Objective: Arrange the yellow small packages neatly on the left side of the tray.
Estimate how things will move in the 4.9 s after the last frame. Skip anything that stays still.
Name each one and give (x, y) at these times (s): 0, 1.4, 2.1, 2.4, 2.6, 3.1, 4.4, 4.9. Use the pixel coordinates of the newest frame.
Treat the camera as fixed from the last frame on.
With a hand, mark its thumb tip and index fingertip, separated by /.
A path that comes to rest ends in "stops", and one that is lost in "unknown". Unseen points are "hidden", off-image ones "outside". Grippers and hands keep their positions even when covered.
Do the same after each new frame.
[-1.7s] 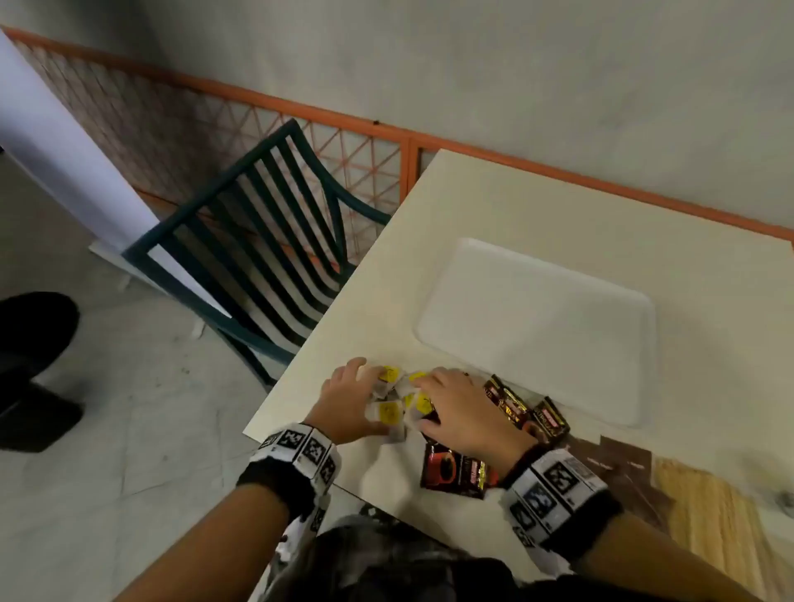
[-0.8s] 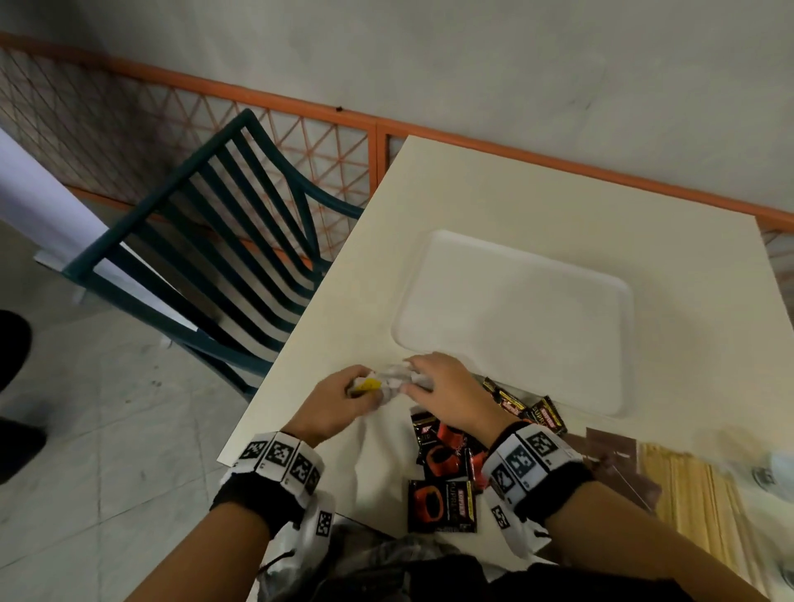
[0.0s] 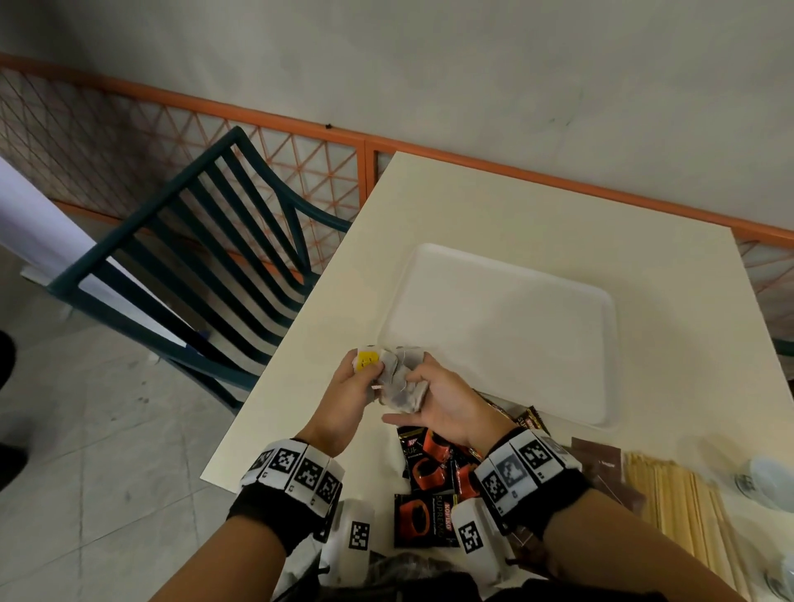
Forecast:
bunch of yellow-tagged tea bags: (392, 376) (408, 367) (350, 296) (349, 294) (352, 295) (360, 293) (371, 276) (369, 280)
yellow-tagged tea bag: hidden (469, 372) (440, 267) (428, 255) (427, 250) stops
yellow-tagged tea bag: hidden hidden hidden hidden hidden hidden (429, 253) (453, 259)
left hand: (381, 361)/(391, 355) (410, 363)/(411, 342) (349, 294)/(355, 276) (347, 295)/(356, 274) (350, 294)/(357, 279) (366, 283)/(368, 281) (385, 268)/(381, 263) (375, 270)/(376, 270)
right hand: (402, 376)/(388, 355) (474, 380)/(471, 378) (437, 281)/(442, 277) (432, 261)/(434, 264) (429, 258)/(431, 260) (432, 259)/(438, 257) (426, 262)/(421, 251) (451, 260)/(453, 260)

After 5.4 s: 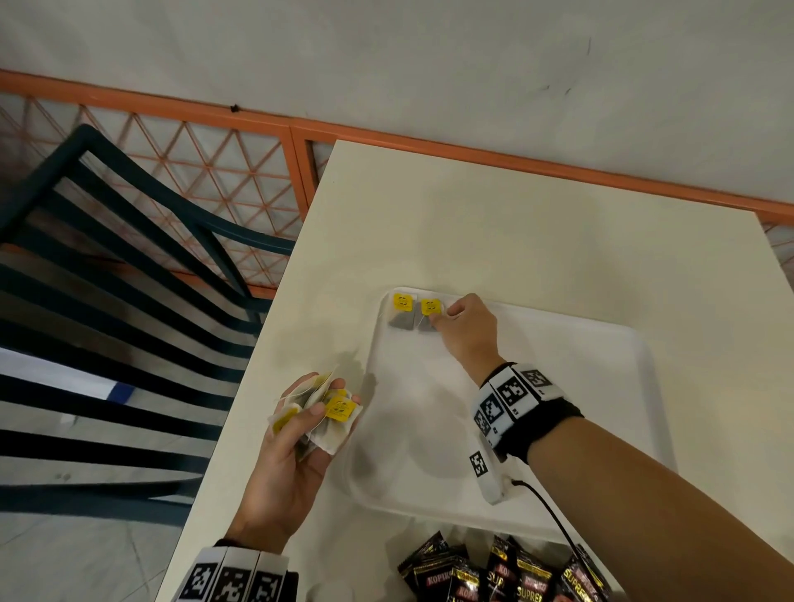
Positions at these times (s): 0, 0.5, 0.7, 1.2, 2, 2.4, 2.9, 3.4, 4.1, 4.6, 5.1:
bunch of yellow-tagged tea bags: (319, 415) (326, 410) (335, 416) (329, 432) (313, 428) (319, 428) (318, 421) (316, 434) (328, 438) (354, 438) (353, 466)
yellow-tagged tea bag: hidden hidden hidden (382, 361) (388, 350) stops
yellow-tagged tea bag: hidden hidden hidden hidden hidden hidden (351, 424) (397, 391) (424, 355) stops
left hand: (325, 414)/(329, 375) (345, 414)/(342, 368) (346, 416)/(348, 366) (343, 426)/(338, 382) (317, 422)/(320, 381) (328, 417)/(326, 380) (332, 415)/(334, 373) (333, 426)/(333, 389) (343, 450)/(346, 392) (374, 446)/(372, 396) (369, 462)/(372, 411)
right hand: (436, 312)/(452, 311) (368, 335)/(375, 342) (340, 386)/(351, 382) (382, 360)/(376, 358) (388, 380)/(382, 370) (393, 362)/(386, 352) (346, 385)/(376, 411) (402, 388)/(387, 382) (431, 350)/(444, 349) (372, 376)/(386, 405) (382, 421)/(385, 393)

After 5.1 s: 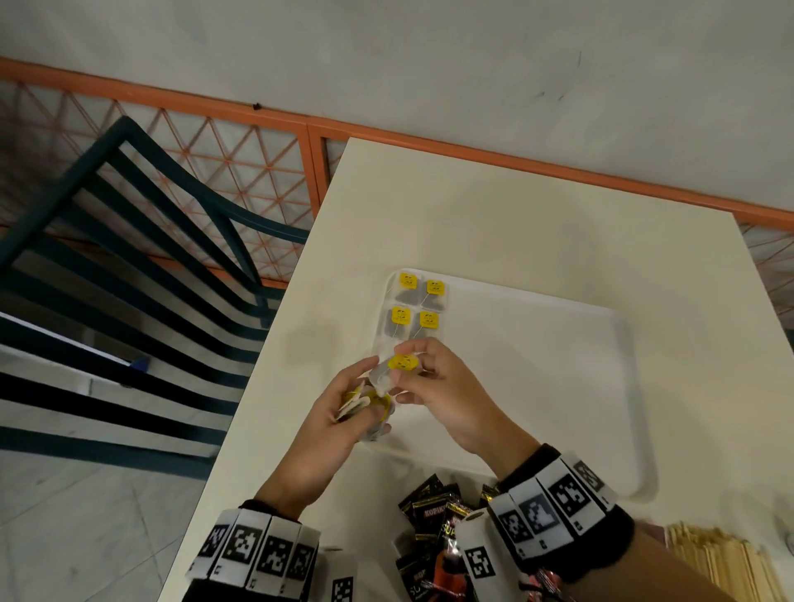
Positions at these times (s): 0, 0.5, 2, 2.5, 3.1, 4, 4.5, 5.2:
bunch of yellow-tagged tea bags: (366, 407) (348, 416) (337, 394) (328, 409) (347, 398) hidden hidden hidden
yellow-tagged tea bag: (397, 369) (379, 383) (387, 360) stops
yellow-tagged tea bag: hidden hidden (384, 392) (422, 363) stops
yellow-tagged tea bag: hidden hidden hidden hidden (351, 394) (377, 407) (381, 420) (381, 420)
yellow-tagged tea bag: hidden hidden hidden hidden hidden (310, 427) (372, 400) (388, 399)
left hand: (379, 405)/(382, 362) (365, 394)/(369, 394) (360, 384)/(370, 369) (337, 394)/(353, 382) (361, 391)/(367, 381) (311, 407)/(339, 401) (375, 406)/(370, 396) (389, 415)/(390, 408)
right hand: (391, 372)/(393, 349) (381, 392)/(380, 386) (388, 398)/(390, 392) (423, 367)/(432, 370) (417, 359)/(423, 360) (375, 416)/(381, 403) (392, 401)/(387, 406) (409, 415)/(393, 406)

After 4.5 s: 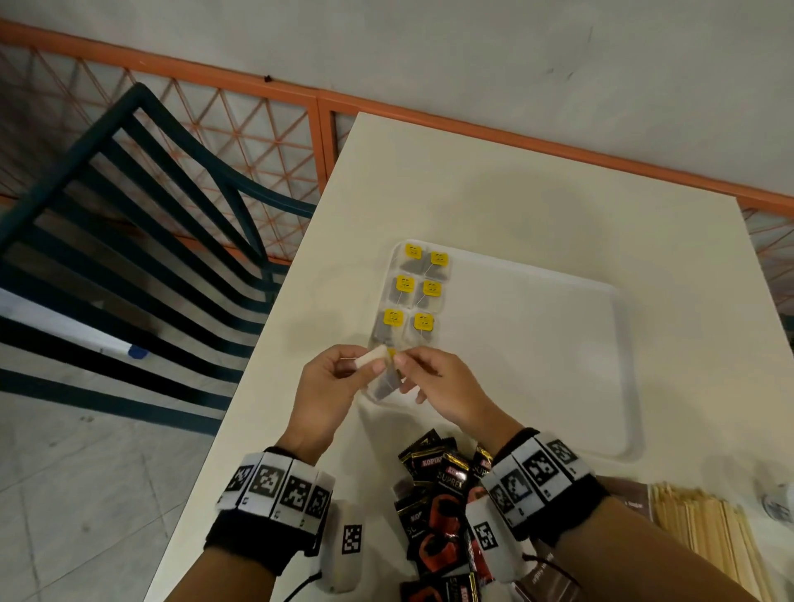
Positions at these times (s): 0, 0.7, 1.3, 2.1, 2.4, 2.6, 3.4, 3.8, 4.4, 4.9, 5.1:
yellow-tagged tea bag: (375, 361) (392, 360) (411, 369) stops
stack of black coffee sachets: (442, 484) (442, 484) (442, 484) (442, 484) (442, 484) (442, 484) (442, 484) (442, 484) (442, 484) (442, 484) (469, 478)
left hand: (379, 361)/(374, 352) (392, 371)/(392, 364) (355, 395)/(368, 381) (393, 479)/(394, 461) (419, 500)/(421, 463) (435, 494)/(429, 471) (398, 443)/(407, 427) (382, 401)/(386, 391) (376, 393)/(382, 390) (431, 461)/(426, 441) (476, 525)/(429, 443)
right hand: (395, 358)/(390, 363) (410, 372)/(395, 363) (414, 373)/(423, 369) (420, 522)/(406, 471) (444, 513)/(440, 489) (450, 507)/(441, 482) (390, 419)/(393, 405) (388, 416)/(378, 410) (405, 390)/(408, 387) (468, 406)/(471, 406) (503, 470)/(500, 454)

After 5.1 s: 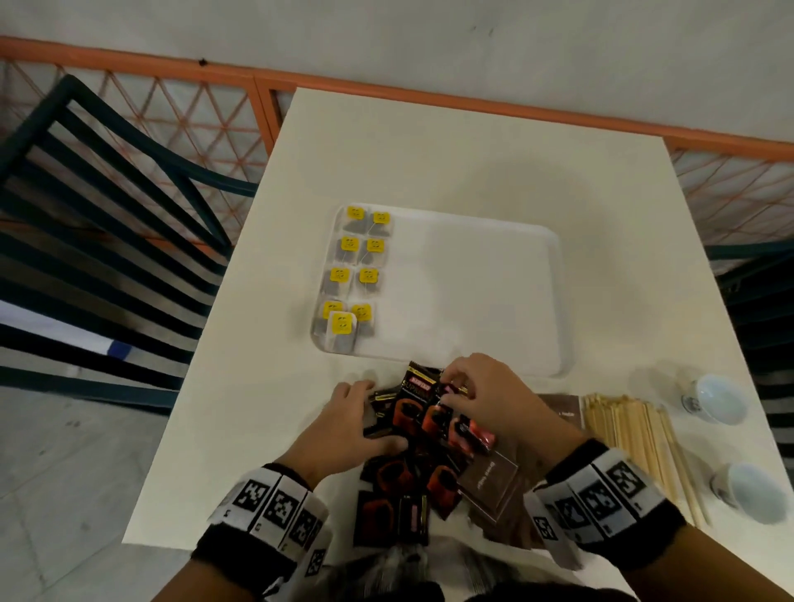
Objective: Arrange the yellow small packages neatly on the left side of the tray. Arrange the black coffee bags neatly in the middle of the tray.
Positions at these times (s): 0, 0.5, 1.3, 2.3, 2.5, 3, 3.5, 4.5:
stack of black coffee sachets: (419, 410) (453, 420) (433, 397) (324, 416) (326, 416) (322, 404) (347, 390) (332, 408)
black coffee sachet: hidden hidden hidden (381, 449) (380, 456) (377, 430) (364, 386) (338, 401)
left hand: (416, 438)/(378, 381) (426, 409)/(412, 382) (436, 396)/(430, 369) (324, 393)/(326, 389) (328, 392)/(330, 389) (324, 381)/(324, 374) (351, 374)/(356, 365) (339, 389)/(332, 375)
right hand: (440, 392)/(439, 380) (466, 434)/(482, 373) (409, 415)/(426, 313) (400, 487)/(382, 399) (397, 476)/(387, 412) (372, 463)/(372, 400) (366, 386)/(373, 373) (399, 412)/(405, 363)

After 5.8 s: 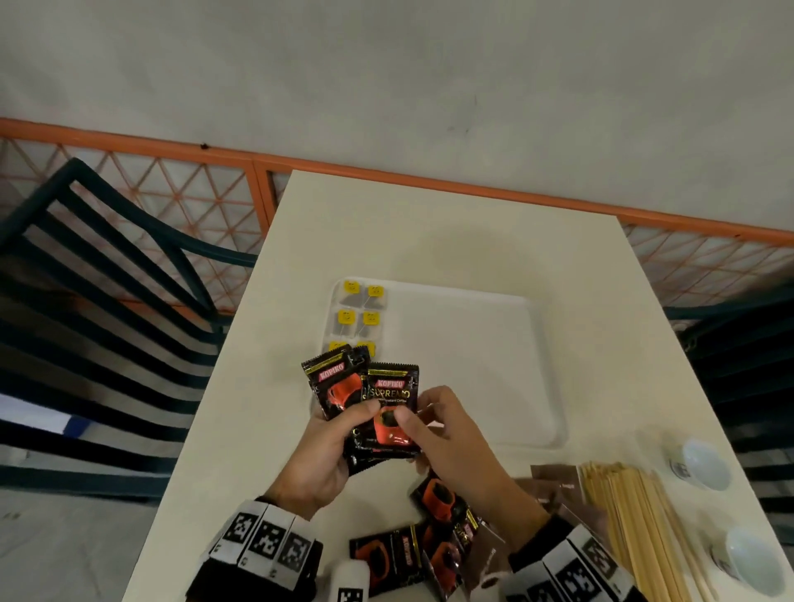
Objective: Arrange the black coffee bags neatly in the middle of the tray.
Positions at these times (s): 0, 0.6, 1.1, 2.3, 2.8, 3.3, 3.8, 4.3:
stack of black coffee sachets: (347, 403) (333, 371) (322, 382) (345, 344) (343, 342) (334, 343) (337, 343) (348, 338)
black coffee sachet: (390, 408) (425, 324) (406, 295) (408, 281) stops
black coffee sachet: hidden (366, 377) (353, 385) (376, 348) (412, 312) (430, 298) stops
left hand: (383, 407)/(373, 380) (356, 369)/(355, 348) (344, 379)/(346, 360) (370, 339)/(368, 326) (369, 326)/(356, 325) (349, 336)/(350, 325) (354, 337)/(355, 327) (365, 328)/(365, 317)
right hand: (396, 407)/(409, 407) (439, 334)/(435, 330) (415, 302)/(418, 304) (396, 298)/(392, 310) (419, 319)/(411, 316) (438, 299)/(444, 298) (444, 299)/(448, 298) (443, 299)/(458, 289)

